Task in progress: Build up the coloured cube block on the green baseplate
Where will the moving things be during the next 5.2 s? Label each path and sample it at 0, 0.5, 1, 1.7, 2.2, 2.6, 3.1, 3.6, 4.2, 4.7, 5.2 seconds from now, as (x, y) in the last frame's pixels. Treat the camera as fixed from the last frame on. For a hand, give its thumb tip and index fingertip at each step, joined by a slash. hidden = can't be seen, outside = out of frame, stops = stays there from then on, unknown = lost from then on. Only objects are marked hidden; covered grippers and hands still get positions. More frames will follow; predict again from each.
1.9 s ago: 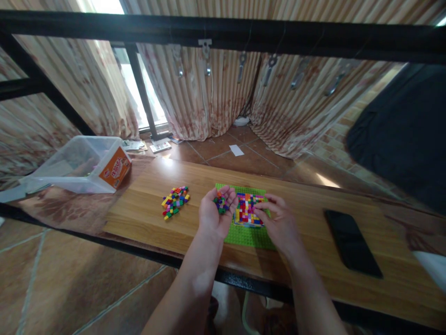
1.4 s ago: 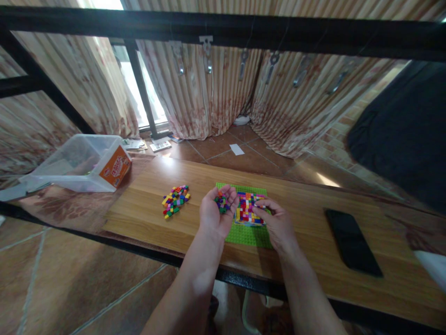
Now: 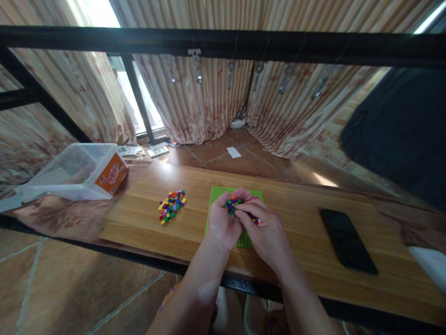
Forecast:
handful of small coloured cubes: (231, 204) (227, 205) (225, 205) (224, 205) (223, 204) (224, 204) (224, 204) (229, 205) (238, 210) (237, 209) (239, 213)
small dark cube: (234, 210) (261, 202) (261, 204) (254, 208) (251, 208) hidden hidden hidden hidden hidden hidden
left hand: (231, 192)/(241, 191) (224, 193)/(232, 190) (222, 192)/(229, 188) (221, 193)/(229, 190) (221, 192)/(229, 189) (220, 192)/(228, 189) (221, 192)/(228, 189) (224, 191)/(234, 190) (235, 193)/(248, 191) (237, 195)/(250, 193) (242, 199)/(249, 197)
right hand: (238, 211)/(232, 212) (261, 205)/(259, 204) (261, 206)/(259, 206) (257, 210)/(251, 210) (251, 209)/(249, 212) (257, 207)/(255, 209) (252, 204)/(257, 199) (252, 204)/(256, 198) (250, 207)/(241, 199) (248, 209)/(240, 200) (256, 204)/(253, 202)

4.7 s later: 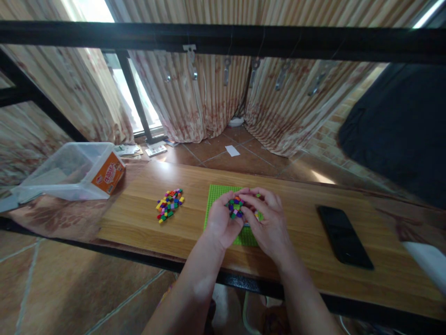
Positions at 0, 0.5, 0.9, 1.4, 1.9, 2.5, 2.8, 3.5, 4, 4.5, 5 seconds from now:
handful of small coloured cubes: (235, 207) (236, 211) (243, 215) hidden hidden hidden hidden hidden (234, 207) stops
small magenta cube: hidden (251, 199) (254, 199) (252, 201) (254, 208) (250, 209) hidden hidden hidden hidden hidden
small magenta cube: hidden (248, 201) (251, 199) (249, 201) (234, 194) (235, 194) (237, 194) (254, 202) (260, 207) (254, 206) hidden
left hand: (235, 193)/(247, 191) (240, 197)/(246, 195) (254, 198)/(251, 203) (253, 198)/(250, 208) (234, 193)/(236, 196) (234, 192)/(235, 197) (239, 192)/(237, 198) (258, 200)/(254, 208) (240, 193)/(242, 197) (239, 192)/(240, 196) (236, 195)/(242, 197)
right hand: (246, 207)/(238, 198) (254, 201)/(250, 200) (255, 199)/(253, 199) (253, 201)/(250, 202) (255, 208)/(253, 209) (249, 208)/(255, 205) (248, 208)/(256, 207) (256, 205)/(251, 201) (261, 207)/(259, 208) (252, 208)/(255, 207) (252, 208)/(258, 207)

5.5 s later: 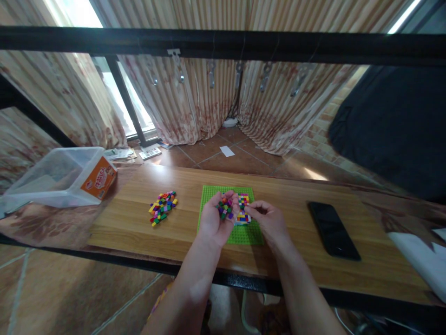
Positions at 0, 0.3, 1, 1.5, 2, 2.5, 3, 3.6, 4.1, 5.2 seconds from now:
handful of small coloured cubes: (226, 207) (226, 207) (223, 206) (219, 209) (218, 209) (218, 208) (225, 210) (233, 213) (227, 211) (209, 207)
small purple cube: hidden (237, 212) (256, 204) (250, 207) (250, 206) hidden hidden hidden hidden hidden
small orange cube: hidden hidden hidden hidden hidden hidden hidden (236, 204) (246, 199) (236, 209)
left hand: (222, 194)/(231, 194) (220, 192)/(230, 192) (220, 194)/(226, 192) (220, 196)/(221, 192) (219, 192)/(221, 191) (220, 195)/(223, 192) (230, 198)/(233, 195) (236, 190)/(240, 210) (227, 191)/(238, 205) (206, 189)/(216, 193)
right hand: (243, 207)/(248, 209) (238, 215)/(236, 212) (257, 205)/(253, 205) (250, 208)/(248, 209) (249, 207)/(249, 208) (248, 203)/(249, 208) (246, 203)/(250, 207) (242, 204)/(236, 201) (250, 200)/(243, 202) (238, 208)/(235, 212)

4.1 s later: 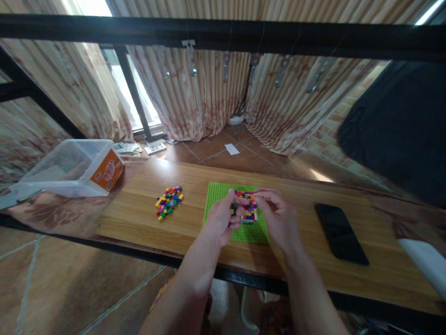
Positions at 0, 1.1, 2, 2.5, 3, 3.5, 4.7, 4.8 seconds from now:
handful of small coloured cubes: (233, 208) (215, 204) (228, 205) (233, 205) hidden hidden hidden hidden
small orange cube: (253, 197) (242, 207) hidden hidden hidden hidden hidden hidden
left hand: (234, 188)/(245, 202) (212, 185)/(223, 190) (223, 190)/(235, 191) (231, 192)/(241, 193) (236, 198)/(234, 205) (236, 203)/(235, 215) (239, 206)/(243, 210) (239, 206)/(242, 210)
right hand: (257, 198)/(250, 200) (244, 206)/(241, 210) (252, 200)/(246, 197) (245, 202)/(239, 202) (251, 205)/(244, 205) (245, 206)/(240, 210) stops

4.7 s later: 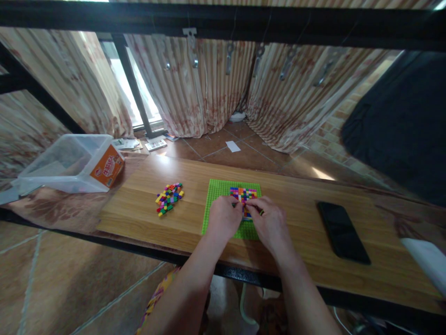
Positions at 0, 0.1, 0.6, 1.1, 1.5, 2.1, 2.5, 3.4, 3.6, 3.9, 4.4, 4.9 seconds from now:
small dark blue cube: hidden hidden hidden hidden hidden hidden hidden (247, 200) (249, 201) (248, 201) (250, 202) (258, 202)
left hand: (240, 203)/(244, 207) (240, 203)/(243, 207) (239, 202)/(242, 208) (239, 198)/(240, 209) (239, 189)/(240, 201) (239, 193)/(237, 202) (239, 192)/(238, 202) (252, 196)/(256, 193) (256, 194)/(258, 193) (253, 192)/(256, 194) (254, 192)/(257, 200) (234, 184)/(239, 190)
right hand: (249, 205)/(242, 206) (248, 205)/(242, 206) (248, 206)/(241, 209) (256, 202)/(251, 199) (256, 200)/(251, 199) (247, 202)/(251, 195) (245, 202)/(251, 195) (249, 201)/(242, 200) (249, 203)/(245, 204) (249, 206)/(245, 203) (251, 206)/(251, 210) (259, 204)/(257, 205)

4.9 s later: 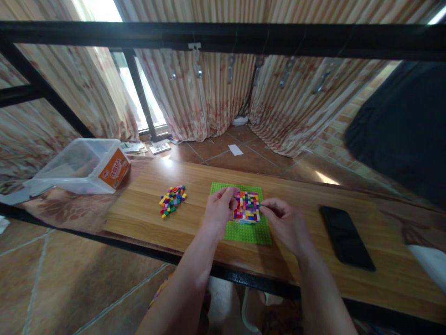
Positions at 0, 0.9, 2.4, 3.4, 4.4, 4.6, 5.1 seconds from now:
handful of small coloured cubes: hidden hidden (234, 206) (222, 204) (222, 204) (222, 206) (232, 204)
left hand: (236, 187)/(240, 193) (235, 185)/(240, 192) (226, 183)/(245, 188) (220, 189)/(229, 189) (221, 190)/(228, 190) (221, 191)/(230, 191) (223, 184)/(240, 189)
right hand: (260, 207)/(258, 208) (250, 207)/(253, 206) (242, 211)/(237, 212) (254, 208)/(249, 211) (253, 202)/(258, 205) (252, 203)/(257, 206) (268, 196)/(264, 199)

